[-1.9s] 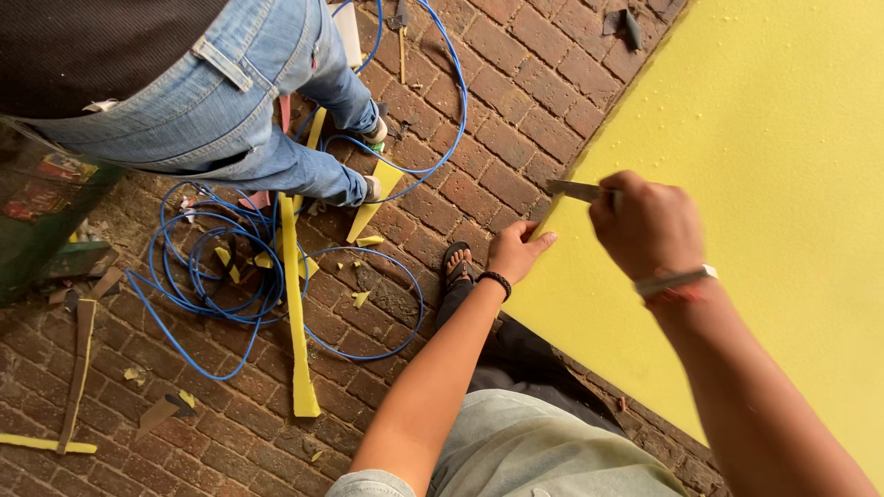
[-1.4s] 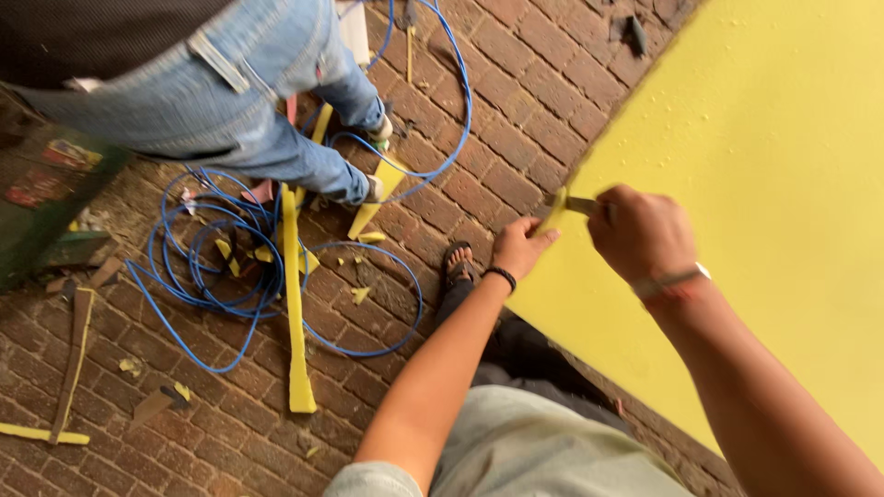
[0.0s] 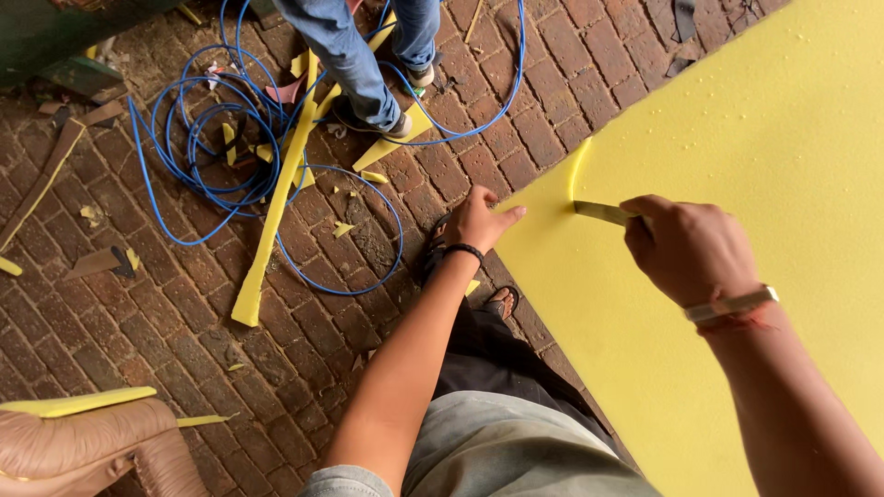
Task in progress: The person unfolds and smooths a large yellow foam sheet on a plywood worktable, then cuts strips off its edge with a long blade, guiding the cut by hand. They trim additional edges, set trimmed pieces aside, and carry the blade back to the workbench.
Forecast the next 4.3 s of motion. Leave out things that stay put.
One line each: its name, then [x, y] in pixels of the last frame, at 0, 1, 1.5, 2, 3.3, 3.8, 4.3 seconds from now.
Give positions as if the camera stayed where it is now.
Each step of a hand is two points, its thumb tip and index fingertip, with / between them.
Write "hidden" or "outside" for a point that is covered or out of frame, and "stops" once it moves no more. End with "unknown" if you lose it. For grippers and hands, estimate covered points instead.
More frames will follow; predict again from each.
long metal blade: [602, 213] [620, 250] [619, 269] [638, 297] [681, 363] [714, 402] [707, 401]
long yellow foam strip: [532, 228] [528, 229] [534, 253] [550, 272] [574, 314] [580, 314] [584, 331]
left hand: [523, 213]/[490, 202] [528, 256]/[511, 259] [570, 308]/[555, 305] [593, 333]/[573, 325] [606, 368]/[582, 362] stops
right hand: [617, 219]/[613, 210] [648, 258]/[636, 246] [642, 272]/[628, 261] [659, 295]/[643, 288] [708, 364]/[690, 351] [755, 423]/[741, 407] [739, 438]/[727, 412]

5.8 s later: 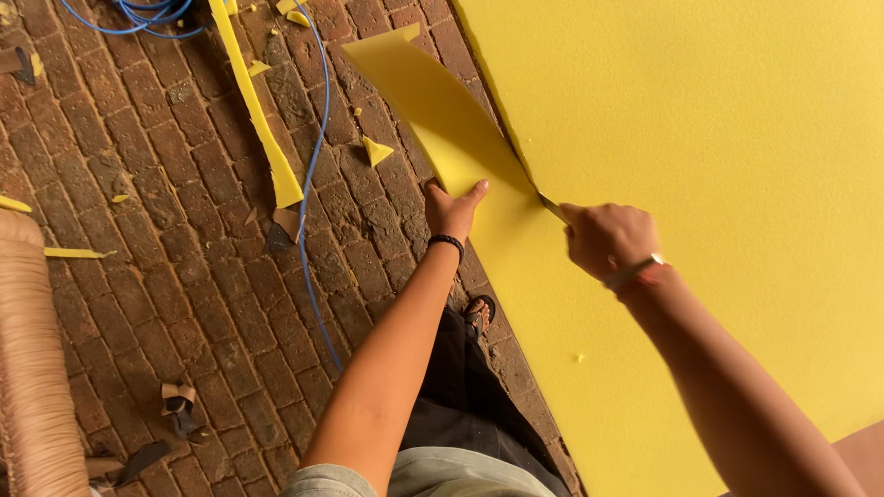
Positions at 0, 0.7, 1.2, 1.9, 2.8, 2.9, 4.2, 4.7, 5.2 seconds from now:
long metal blade: [554, 208] [572, 248] [578, 272] [592, 304] [640, 359] [634, 361] [653, 437] outside [645, 495]
long yellow foam strip: [463, 145] [507, 230] [512, 254] [530, 292] [537, 301] [536, 302] [552, 348] [570, 371] [517, 407]
left hand: [484, 184]/[450, 182] [525, 284]/[489, 273] [516, 271]/[483, 266] [547, 327]/[512, 309] [542, 321]/[507, 310] [541, 321]/[506, 310] [584, 400]/[555, 378] [584, 404]/[551, 375] [519, 434]/[495, 406]
right hand: [584, 229]/[576, 232] [598, 270]/[591, 267] [611, 292]/[603, 287] [633, 313]/[612, 308] [672, 370]/[651, 360] [669, 370]/[654, 366] [690, 446]/[693, 449] outside outside/[661, 493]

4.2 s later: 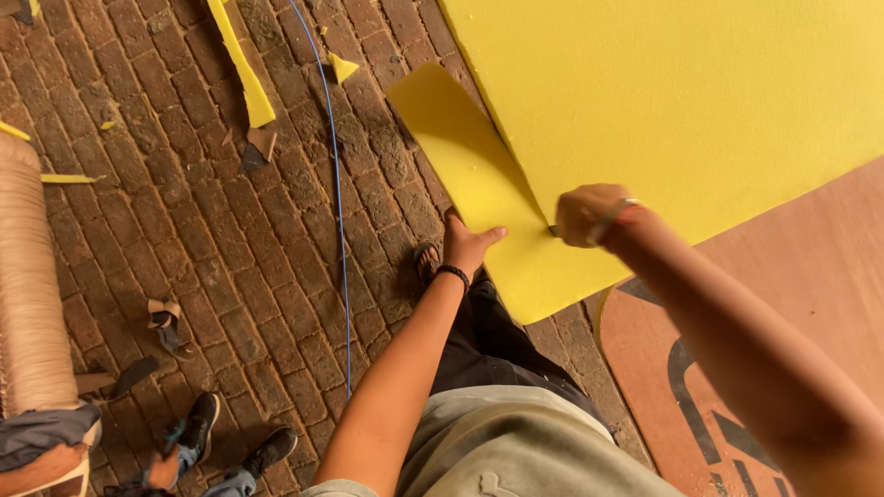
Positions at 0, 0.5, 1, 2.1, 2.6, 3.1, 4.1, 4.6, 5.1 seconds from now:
long metal blade: [555, 231] [604, 283] [563, 313] [419, 78] [276, 11] outside outside outside outside
long yellow foam strip: [472, 179] [488, 196] [437, 237] [215, 63] outside outside outside outside outside
left hand: [505, 229]/[480, 216] [503, 230]/[474, 209] [441, 265]/[418, 240] [199, 153]/[201, 121] outside outside outside outside outside
right hand: [589, 230]/[595, 239] [631, 292]/[626, 293] [579, 335]/[582, 314] [474, 122]/[472, 109] [314, 24]/[317, 31] outside outside outside outside

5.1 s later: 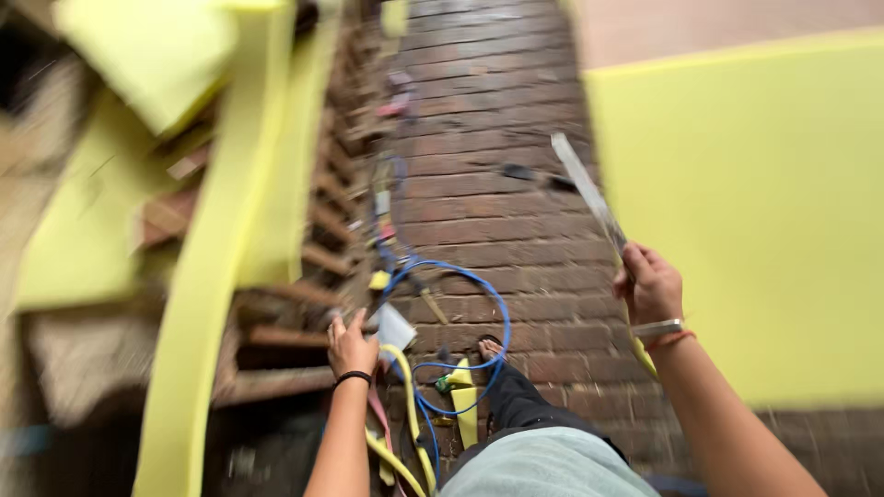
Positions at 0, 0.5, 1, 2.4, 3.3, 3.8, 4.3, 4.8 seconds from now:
long metal blade: [590, 196] outside outside outside outside outside outside outside
left hand: [371, 334]/[362, 306] [658, 377]/[674, 343] outside outside outside outside outside outside
right hand: [627, 250]/[618, 248] outside outside outside outside outside outside outside

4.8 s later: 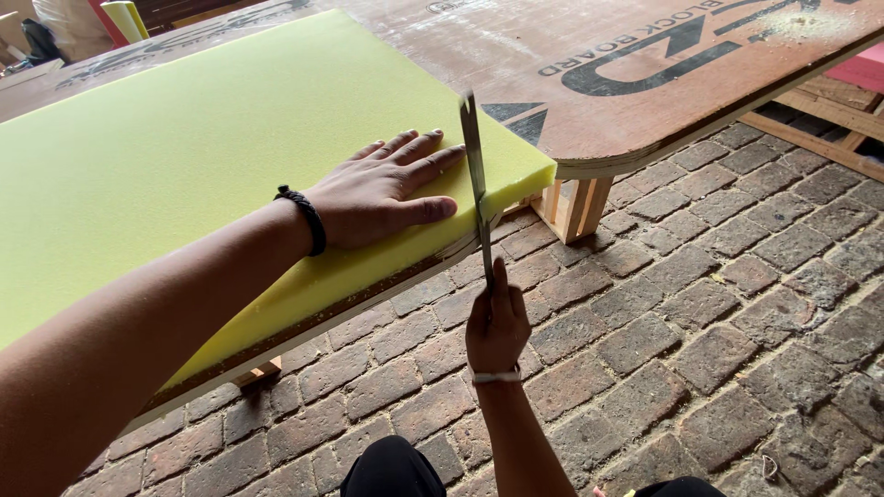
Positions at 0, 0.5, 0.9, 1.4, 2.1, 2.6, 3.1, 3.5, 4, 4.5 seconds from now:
long metal blade: [479, 193] [493, 197] [503, 207] [502, 141] [501, 137] [497, 190] [496, 222] [513, 217] [466, 161] [459, 139]
left hand: [452, 210]/[456, 146] [479, 196]/[480, 133] [481, 200]/[485, 134] [480, 201]/[485, 135] [477, 201]/[480, 137] [474, 200]/[480, 135] [465, 196]/[470, 135] [469, 171]/[463, 121] [463, 175]/[452, 120] [465, 178]/[456, 123]
right hand: [493, 289]/[505, 257] [493, 286]/[501, 258] [498, 279]/[503, 255] [504, 262]/[506, 240] [501, 250]/[500, 233] [497, 250]/[494, 235] [507, 307]/[502, 293] [509, 282]/[505, 265] [482, 231]/[480, 210] [488, 221]/[476, 202]

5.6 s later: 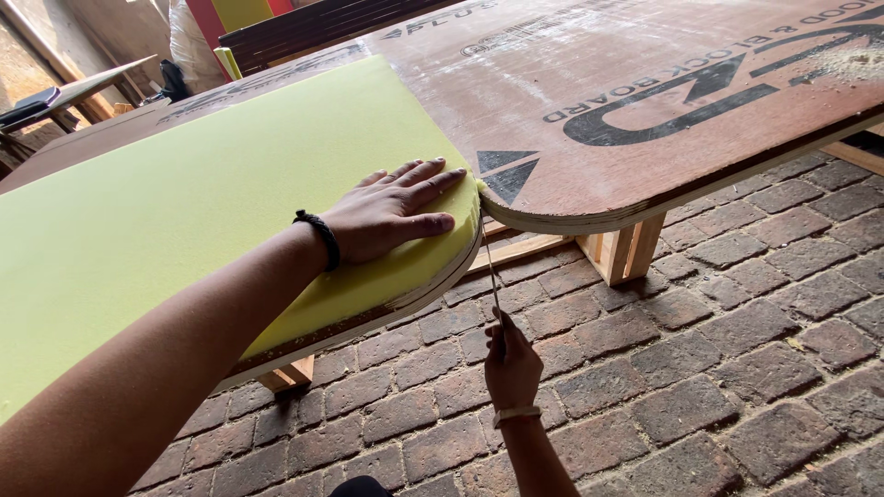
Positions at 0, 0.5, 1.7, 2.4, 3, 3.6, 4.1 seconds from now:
long metal blade: [490, 265] [516, 256] [465, 176] [465, 174] [484, 236] [665, 202] [745, 75]
small yellow foam scrap: [479, 184] [479, 184] [479, 184] [479, 184] hidden hidden [546, 263]
left hand: [448, 225]/[459, 168] [464, 204]/[467, 159] [451, 214]/[453, 164] [453, 211]/[453, 163] [463, 206]/[465, 162] [488, 235]/[486, 225] [521, 307]/[526, 282]
right hand: [499, 326]/[497, 305] [492, 347]/[491, 325] [484, 283]/[477, 302] [485, 283]/[466, 295] [498, 313]/[482, 327] [602, 350]/[601, 351] [769, 230]/[768, 242]

